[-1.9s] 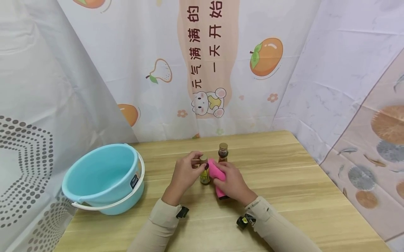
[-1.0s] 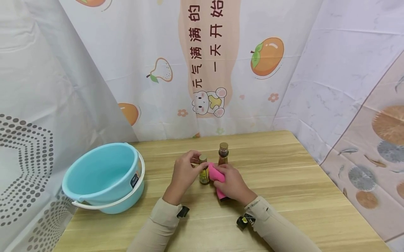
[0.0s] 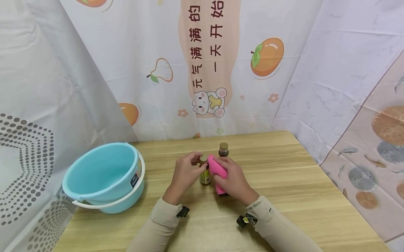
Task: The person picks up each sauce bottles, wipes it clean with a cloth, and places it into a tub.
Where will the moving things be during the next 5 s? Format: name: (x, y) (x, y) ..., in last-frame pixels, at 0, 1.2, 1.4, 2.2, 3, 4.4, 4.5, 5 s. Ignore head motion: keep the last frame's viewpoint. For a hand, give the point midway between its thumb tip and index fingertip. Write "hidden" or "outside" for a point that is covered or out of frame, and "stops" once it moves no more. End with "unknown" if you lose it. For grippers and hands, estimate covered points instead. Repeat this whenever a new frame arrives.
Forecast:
dark sauce bottle with yellow label: (205, 173) (141, 137) (124, 134) (122, 156) (124, 163) (124, 167) (124, 167) (128, 163)
left hand: (203, 161) (131, 117) (113, 116) (114, 141) (115, 151) (117, 162) (117, 162) (114, 159)

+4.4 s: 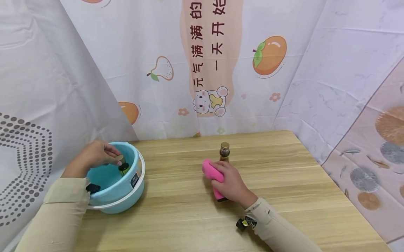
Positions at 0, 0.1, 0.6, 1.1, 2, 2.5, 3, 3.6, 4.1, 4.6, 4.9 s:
amber sauce bottle with gold cap: (224, 157) (224, 157) (224, 157) (224, 157) (224, 157) (225, 159) (221, 163) (214, 172) stops
folded pink cloth: (215, 178) (215, 178) (222, 179) (240, 175) (249, 173) (249, 174) (248, 175) (240, 171) (224, 170) (223, 173) (224, 177)
left hand: (117, 162) (117, 162) (114, 159) (133, 145) (224, 141) (230, 148) (225, 151) (218, 162) (214, 164) stops
right hand: (210, 172) (210, 173) (217, 173) (235, 170) (249, 167) (249, 169) (248, 170) (237, 162) (218, 162) (218, 166) (217, 170)

